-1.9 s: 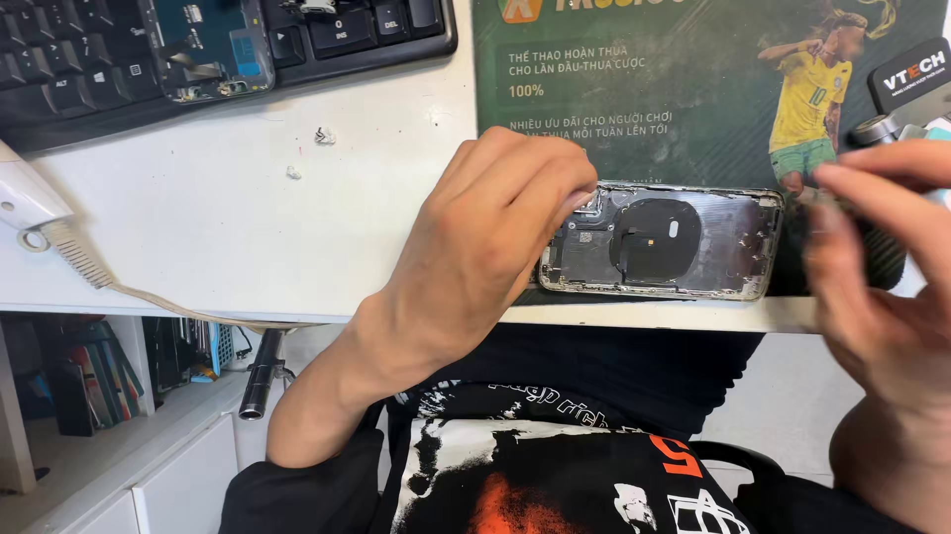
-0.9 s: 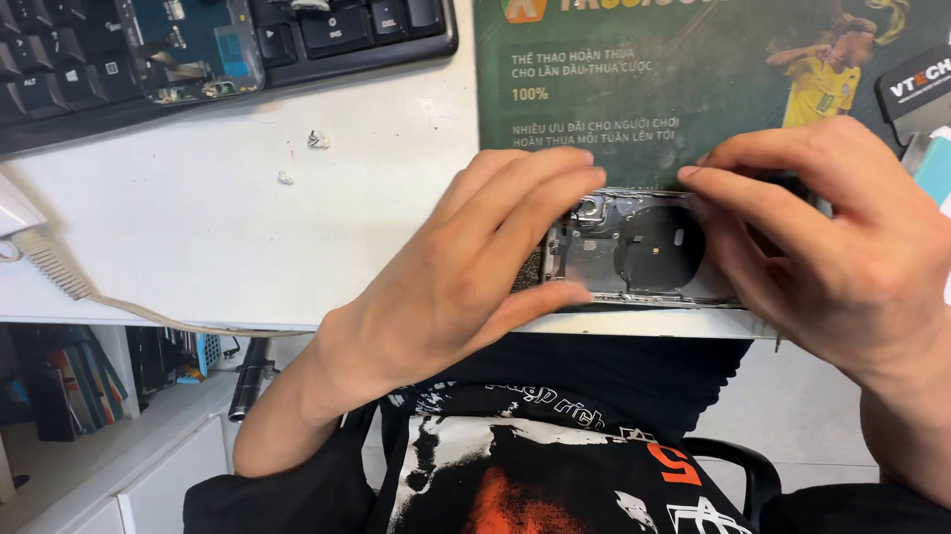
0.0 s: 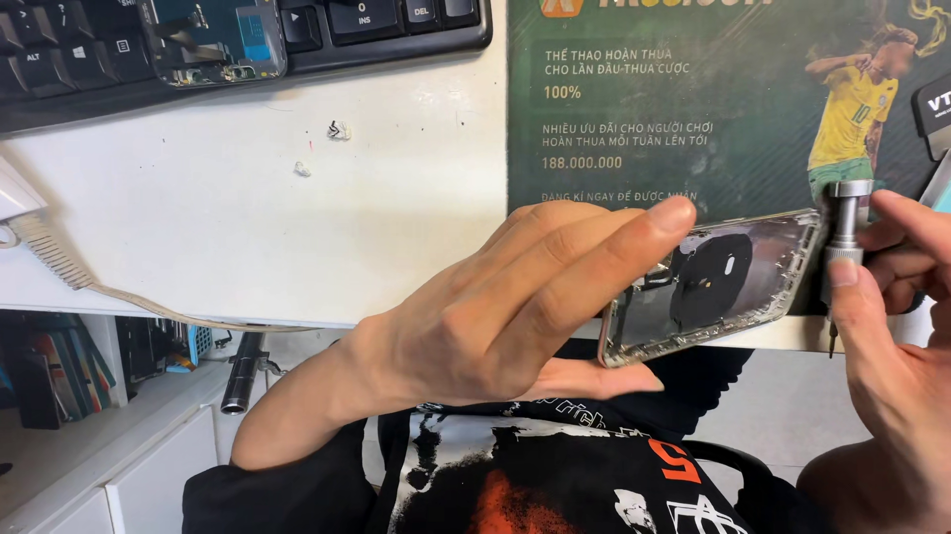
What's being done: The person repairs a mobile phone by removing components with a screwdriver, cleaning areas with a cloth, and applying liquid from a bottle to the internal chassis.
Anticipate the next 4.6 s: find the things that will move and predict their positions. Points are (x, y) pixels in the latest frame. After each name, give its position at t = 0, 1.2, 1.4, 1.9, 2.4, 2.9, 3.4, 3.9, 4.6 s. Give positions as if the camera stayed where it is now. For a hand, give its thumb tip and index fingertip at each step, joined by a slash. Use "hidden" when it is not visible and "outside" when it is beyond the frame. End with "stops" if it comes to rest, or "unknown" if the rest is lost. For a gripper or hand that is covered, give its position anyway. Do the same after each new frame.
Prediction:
open phone chassis: (710, 285) (689, 249) (695, 245) (708, 242) (691, 243) (713, 234) (702, 233) (709, 236) (697, 241)
silver screwdriver: (842, 260) (896, 259) (859, 271) (710, 299) (764, 293) (689, 289) (681, 276) (672, 270) (662, 277)
left hand: (679, 375)/(639, 238) (617, 329)/(597, 150) (616, 326)/(591, 144) (621, 322)/(599, 141) (620, 318)/(588, 138) (642, 322)/(586, 132) (639, 311)/(596, 220) (642, 298)/(588, 220) (639, 300)/(601, 187)
right hand: (835, 262)/(870, 201) (919, 237)/(863, 234) (831, 282)/(843, 250) (675, 313)/(728, 324) (718, 289)/(825, 290) (665, 309)/(707, 320) (665, 293)/(715, 307) (656, 287)/(690, 296) (645, 283)/(675, 310)

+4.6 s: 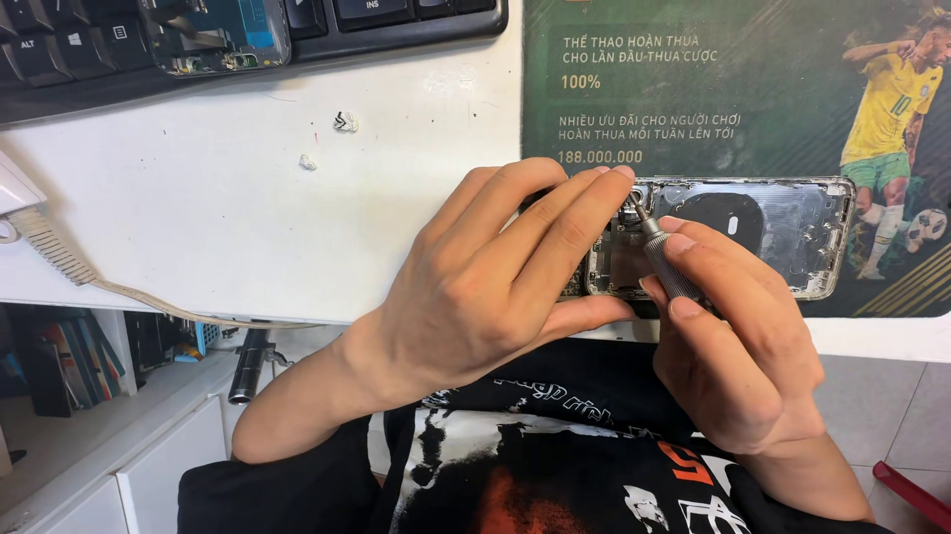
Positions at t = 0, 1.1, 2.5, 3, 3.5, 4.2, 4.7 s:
open phone chassis: (713, 239) (717, 238) (739, 244) (734, 248) (754, 240) (749, 235) (747, 234)
gold screwdriver with purple band: hidden hidden outside outside (809, 307) (709, 274) (703, 270)
left hand: (650, 301)/(611, 180) (649, 301)/(614, 180) (672, 321)/(636, 182) (664, 337)/(640, 179) (672, 323)/(619, 151) (666, 319)/(607, 144) (666, 315)/(611, 143)
right hand: (655, 281)/(687, 311) (649, 317)/(656, 309) outside outside (833, 343)/(870, 283) (724, 311)/(713, 298) (711, 296)/(707, 308)

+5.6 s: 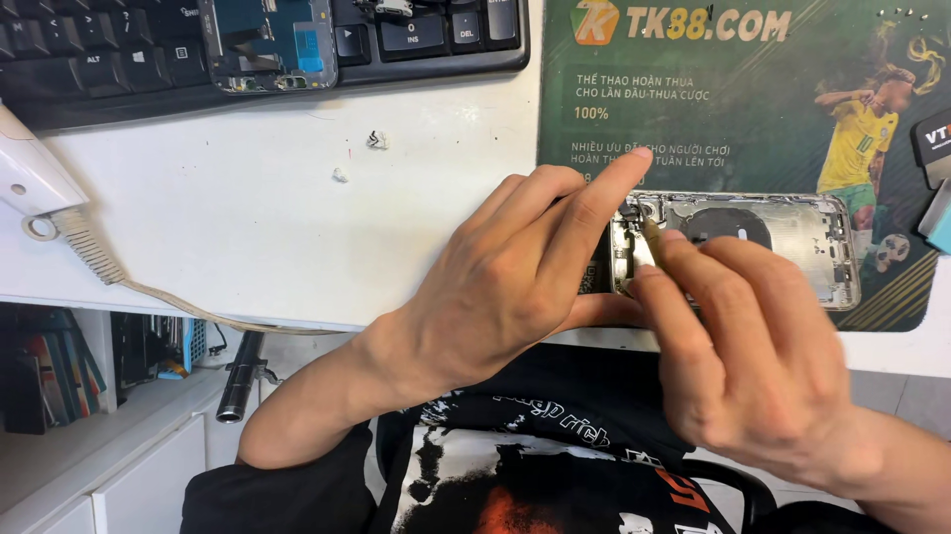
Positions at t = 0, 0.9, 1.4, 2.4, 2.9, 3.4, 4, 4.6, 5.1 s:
gold screwdriver with purple band: (664, 260) (663, 274) (670, 267) (840, 252) (909, 249) (906, 251) (801, 253) (806, 252) (810, 245)
left hand: (660, 306)/(627, 160) (648, 316)/(620, 159) (651, 308)/(623, 161) (686, 234)/(679, 232) (787, 33)/(731, 54) unknown
right hand: (620, 293)/(644, 269) (628, 300)/(626, 278) (648, 293)/(657, 270) (827, 257)/(893, 203) (904, 257)/outside (892, 255)/outside (783, 248)/(850, 200) (784, 241)/(854, 196) (784, 236)/(844, 195)

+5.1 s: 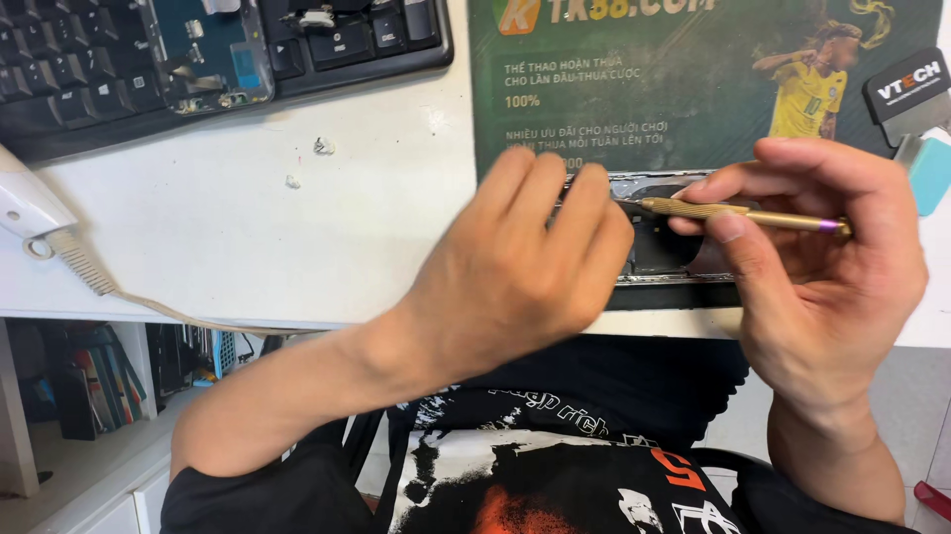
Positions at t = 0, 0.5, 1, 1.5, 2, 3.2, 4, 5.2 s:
gold screwdriver with purple band: (739, 215) (739, 212) (817, 220) (658, 202) (666, 189) (674, 229) (677, 220) hidden
left hand: (589, 195)/(576, 233) (612, 207)/(587, 236) (561, 199)/(570, 223) (570, 215)/(565, 228) (564, 222)/(562, 207) (535, 216)/(545, 198) (524, 190)/(525, 247) (594, 299)/(550, 186)
right hand: (713, 207)/(767, 160) (716, 203)/(775, 155) (812, 206)/(890, 88) (632, 210)/(627, 212) (626, 203)/(627, 211) (643, 239)/(658, 243) (649, 224)/(651, 226) (617, 228)/(606, 200)

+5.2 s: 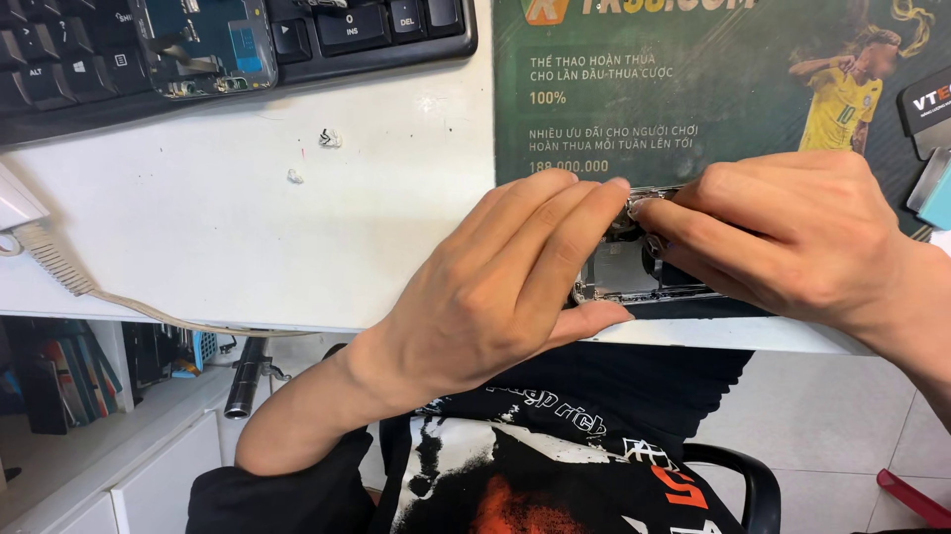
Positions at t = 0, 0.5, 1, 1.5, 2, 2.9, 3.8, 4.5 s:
open phone chassis: (691, 243) (694, 242) (698, 242) (695, 241) (695, 239) (697, 243) (707, 246) (710, 256)
gold screwdriver with purple band: hidden hidden hidden (811, 196) (798, 201) (798, 202) (857, 196) (756, 324)
left hand: (641, 308)/(604, 188) (624, 316)/(606, 153) (627, 319)/(593, 141) (614, 328)/(594, 140) (614, 323)/(595, 140) (620, 325)/(596, 144) (643, 322)/(573, 148) (627, 326)/(571, 155)
right hand: (660, 233)/(648, 202) (673, 221)/(645, 217) (664, 224)/(650, 220) (661, 231)/(630, 229) (642, 241)/(630, 229) (649, 250)/(633, 231) (830, 216)/(859, 216) (832, 410)/(805, 326)

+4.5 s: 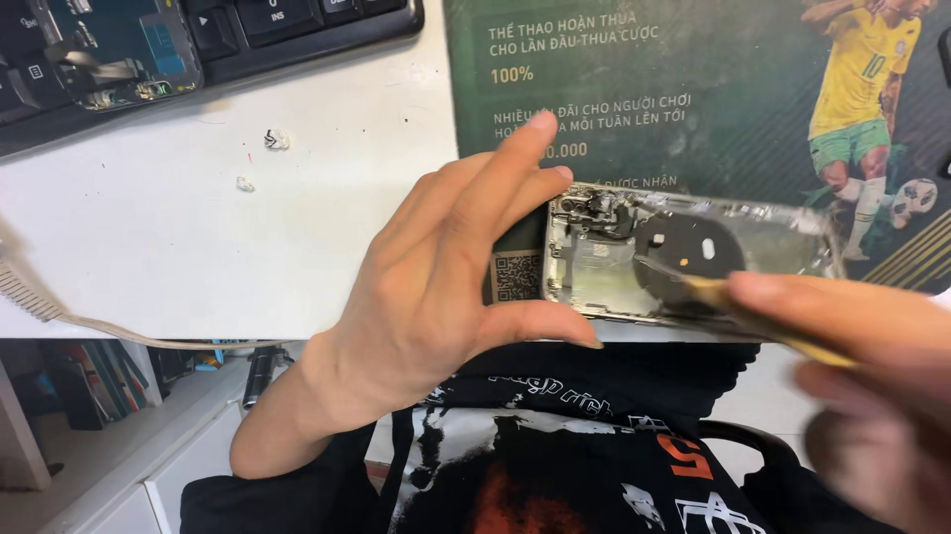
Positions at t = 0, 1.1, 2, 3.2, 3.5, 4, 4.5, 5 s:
open phone chassis: (692, 260) (690, 263) (683, 366) (652, 362) stops
gold screwdriver with purple band: (758, 319) (918, 268) (737, 249) (710, 291) (713, 303) (714, 307) (706, 316) (703, 317)
left hand: (604, 336)/(526, 148) (696, 356)/(676, 327) (635, 400)/(624, 397) (604, 420)/(619, 396) (601, 418)/(618, 399) (606, 421)/(616, 400) (604, 417)/(618, 398) (606, 425)/(620, 397)
right hand: (844, 415)/(813, 323) outside/(918, 248) (782, 298)/(779, 295) (710, 338)/(702, 324) (706, 366)/(687, 323) (714, 371)/(695, 323) (701, 372)/(682, 312) (693, 355)/(689, 313)

